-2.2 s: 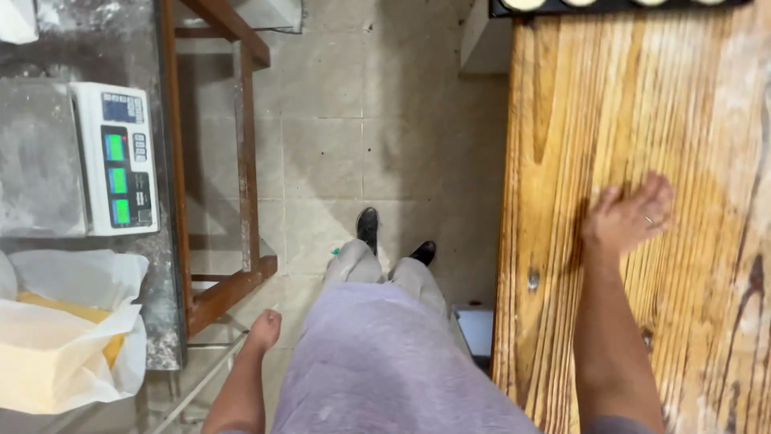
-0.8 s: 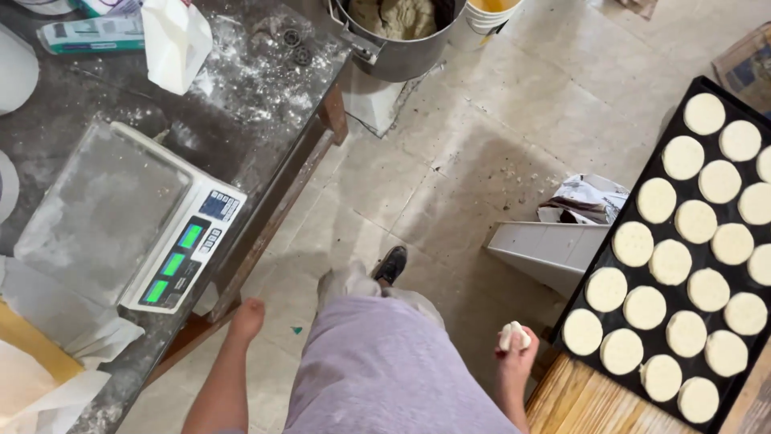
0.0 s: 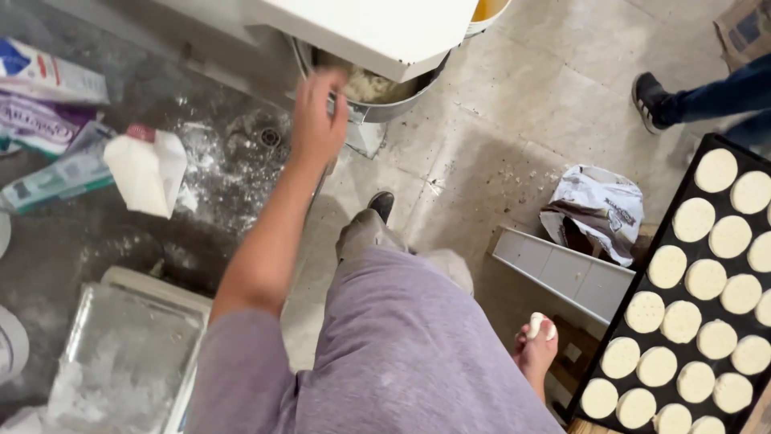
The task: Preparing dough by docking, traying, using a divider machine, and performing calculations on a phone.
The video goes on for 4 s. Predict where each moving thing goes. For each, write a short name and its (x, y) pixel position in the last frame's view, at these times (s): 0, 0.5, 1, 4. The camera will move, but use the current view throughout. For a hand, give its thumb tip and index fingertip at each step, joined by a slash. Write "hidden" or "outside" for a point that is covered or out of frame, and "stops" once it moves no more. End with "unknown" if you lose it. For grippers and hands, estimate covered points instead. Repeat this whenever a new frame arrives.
small scrap of dough: (540, 325) (493, 202) (449, 146) hidden
right hand: (548, 318)/(539, 318) (483, 207)/(501, 193) (452, 131)/(444, 134) (467, 263)/(466, 257)

